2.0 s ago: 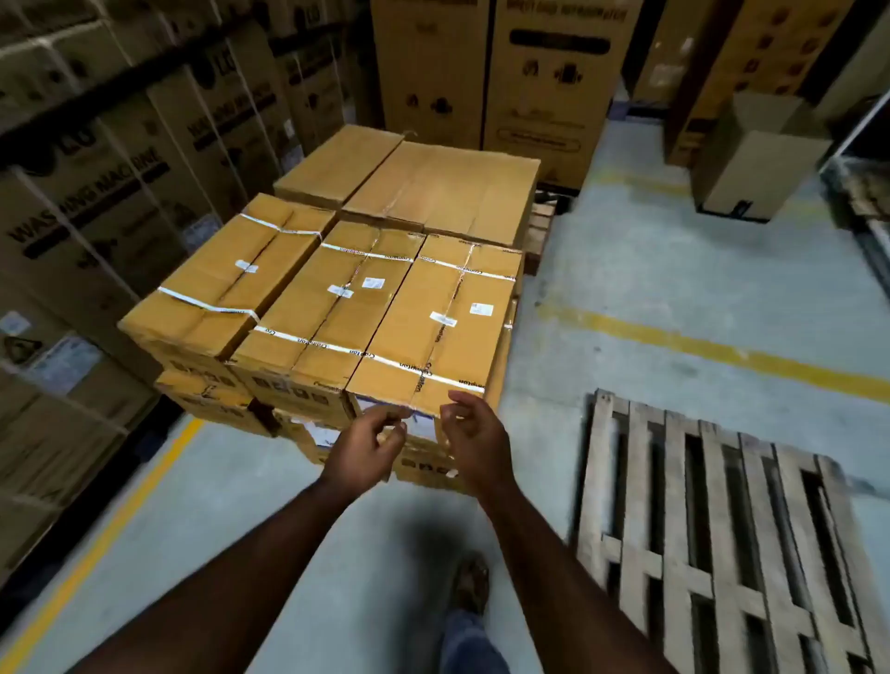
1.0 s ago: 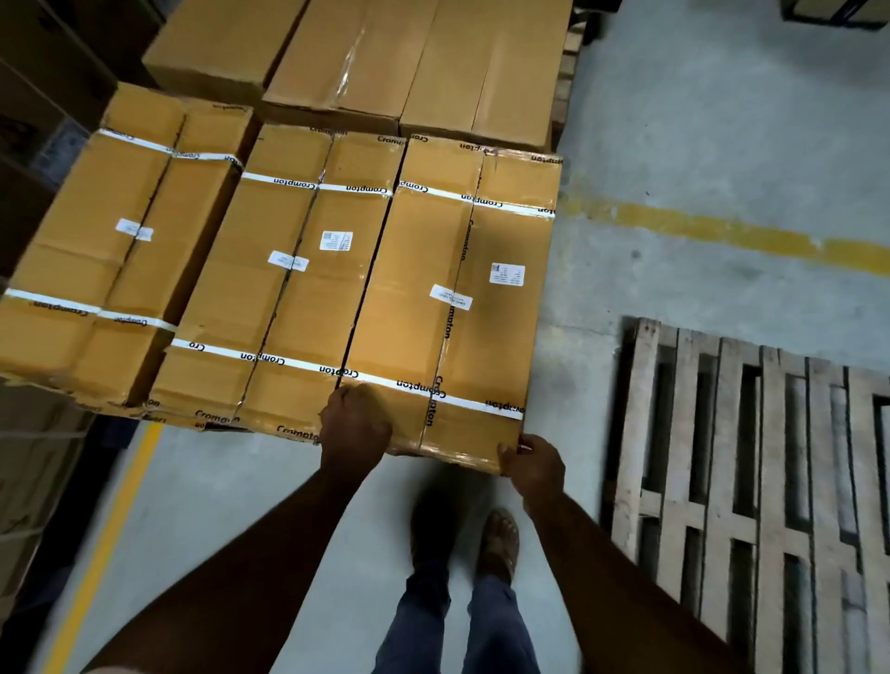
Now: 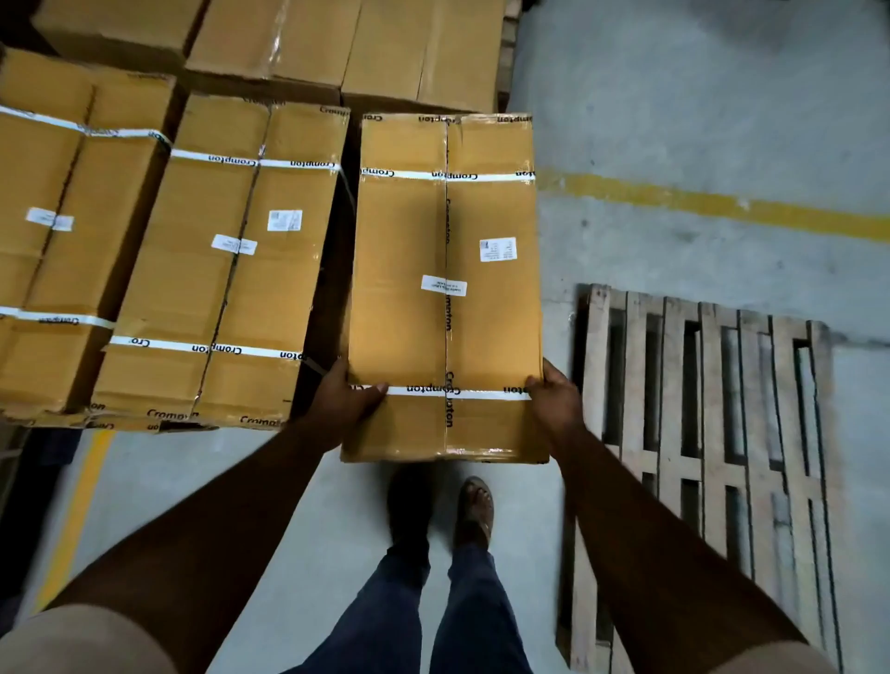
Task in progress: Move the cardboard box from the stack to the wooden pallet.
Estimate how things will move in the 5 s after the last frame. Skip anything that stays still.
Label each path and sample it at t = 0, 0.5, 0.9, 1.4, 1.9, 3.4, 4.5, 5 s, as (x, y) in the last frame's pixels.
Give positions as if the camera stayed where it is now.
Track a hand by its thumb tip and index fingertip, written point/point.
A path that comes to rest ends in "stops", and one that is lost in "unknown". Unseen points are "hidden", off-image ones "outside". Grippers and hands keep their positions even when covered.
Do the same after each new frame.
strapped brown Crompton cardboard box: (445, 288) (669, 266) (726, 302) (667, 322) (671, 347) (665, 352) (653, 354) (653, 354)
strapped brown Crompton cardboard box: (229, 257) (229, 257) (229, 257) (229, 257) (229, 257) (229, 257) (229, 257) (258, 256)
left hand: (389, 386)/(367, 360) (593, 361)/(549, 323) (664, 364)/(646, 328) (627, 377)/(614, 353) (640, 408)/(613, 379) (641, 419)/(608, 382) (375, 361)/(376, 344) (202, 315)/(155, 307)
right hand: (533, 381)/(528, 357) (730, 400)/(749, 367) (773, 383)/(780, 361) (704, 389)/(704, 384) (706, 419)/(705, 421) (704, 420)/(716, 427) (419, 366)/(423, 355) (275, 341)/(310, 326)

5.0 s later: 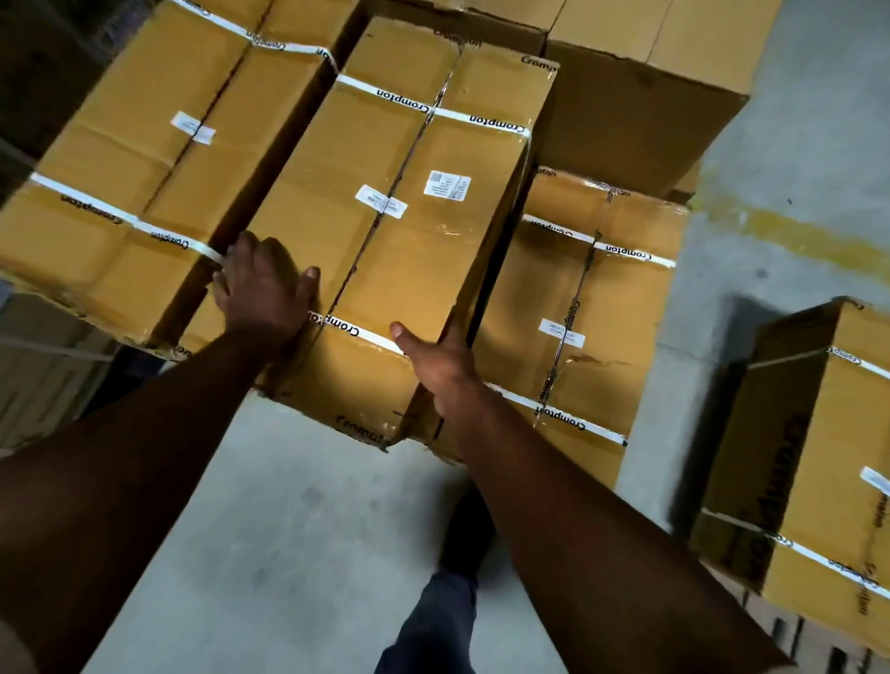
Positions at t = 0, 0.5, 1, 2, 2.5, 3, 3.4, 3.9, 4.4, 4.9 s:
strapped brown Crompton cardboard box: (378, 222) (415, 254) outside outside outside outside outside outside outside outside
left hand: (316, 271)/(269, 249) (331, 303)/(283, 338) outside outside outside outside outside outside outside outside
right hand: (391, 327)/(431, 318) (482, 373)/(503, 373) outside outside outside outside outside outside outside outside

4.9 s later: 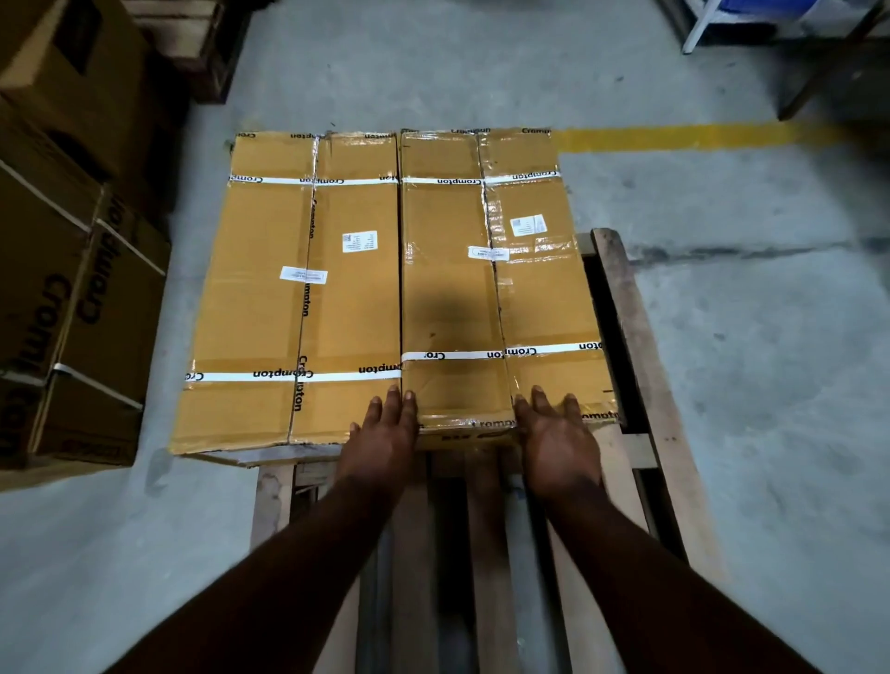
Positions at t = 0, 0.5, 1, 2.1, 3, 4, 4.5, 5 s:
left hand: (409, 444)/(406, 384) (445, 468)/(418, 405) (432, 467)/(415, 410) unknown
right hand: (539, 442)/(520, 383) (543, 405)/(589, 391) (543, 418)/(595, 392) unknown

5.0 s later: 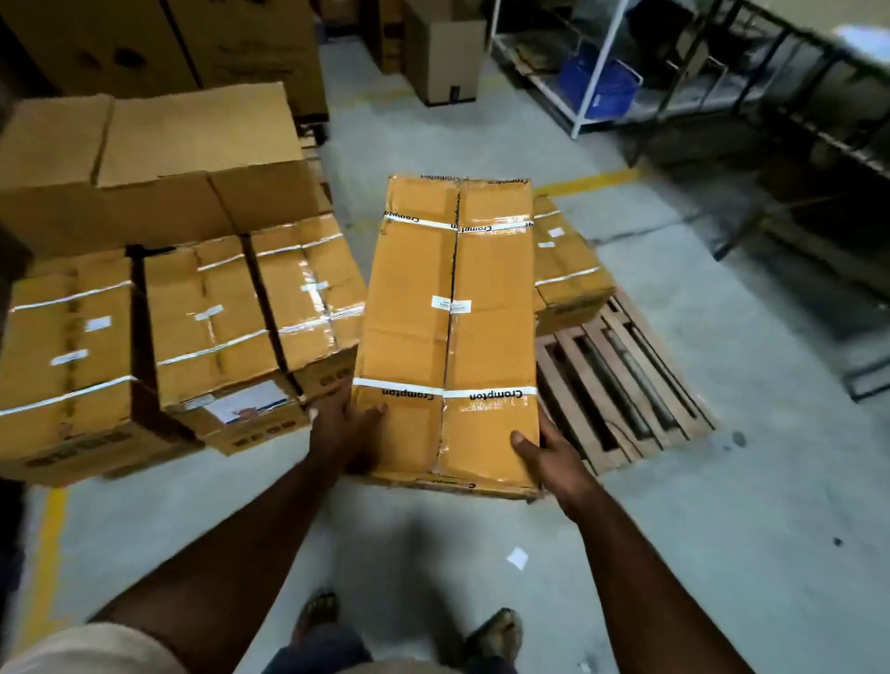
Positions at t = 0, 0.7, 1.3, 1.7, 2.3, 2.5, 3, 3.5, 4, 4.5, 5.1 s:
strapped brown Crompton cardboard box: (449, 327) (702, 263) (799, 263) (781, 232) (639, 238) (628, 239) (616, 239) stops
left hand: (389, 404)/(374, 387) (661, 321)/(636, 310) (809, 298)/(777, 300) (785, 259)/(758, 262) (647, 263)/(635, 264) (642, 258)/(622, 252) (621, 292)/(606, 274) (619, 287)/(610, 278) (630, 296)/(608, 282) (622, 295)/(609, 281) (699, 263)/(687, 266)
right hand: (513, 434)/(523, 399) (790, 340)/(783, 322) outside/(868, 292) (859, 260)/(842, 252) (684, 264)/(676, 259) (667, 265)/(661, 258) (660, 260)/(652, 258) (656, 274)/(657, 259) (668, 277)/(660, 258) (664, 276)/(659, 259) (714, 254)/(707, 253)

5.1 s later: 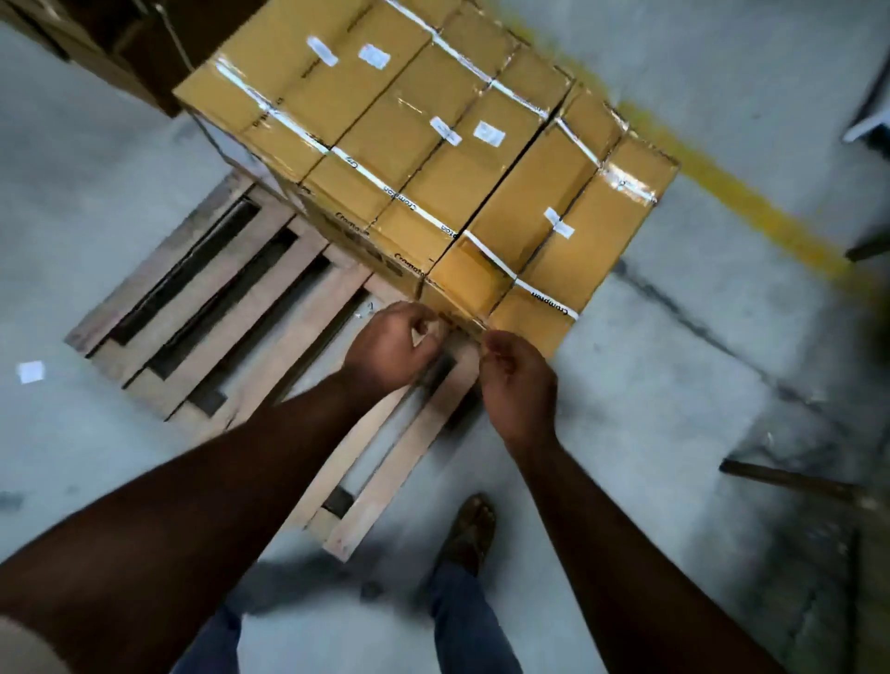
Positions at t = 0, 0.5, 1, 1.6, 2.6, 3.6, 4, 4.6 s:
left hand: (435, 335)/(432, 324) outside unknown
right hand: (487, 359)/(482, 345) outside unknown

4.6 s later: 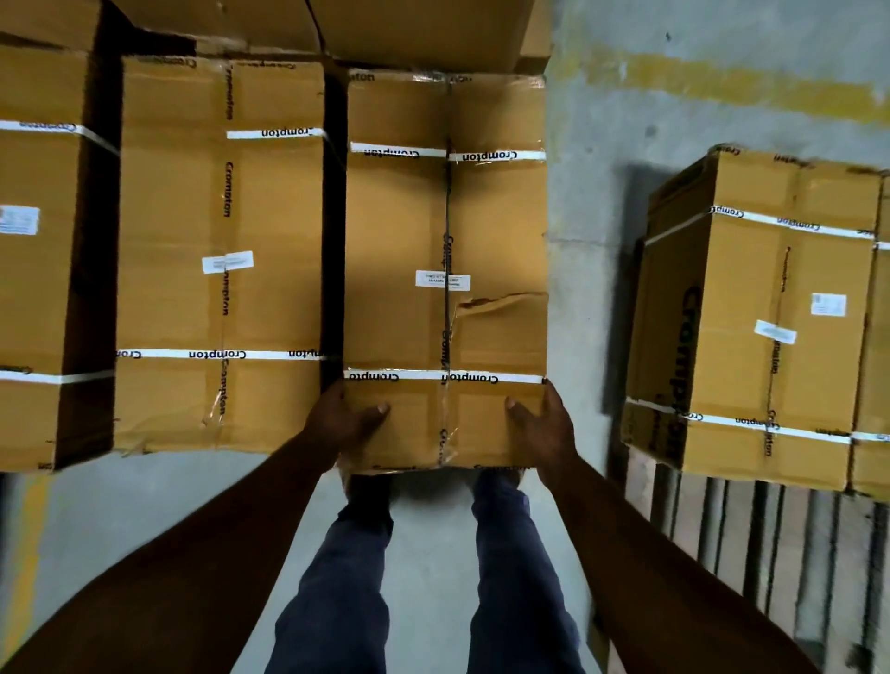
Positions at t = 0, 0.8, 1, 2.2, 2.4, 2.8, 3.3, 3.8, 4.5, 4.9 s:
strapped brown Crompton cardboard box with torn top: (445, 275) (554, 463) (672, 609) (718, 668) (722, 673) (725, 649) (725, 653) (727, 654) (737, 658) (739, 672)
left hand: (394, 404)/(366, 377) outside outside unknown
right hand: (508, 397)/(526, 379) outside outside unknown

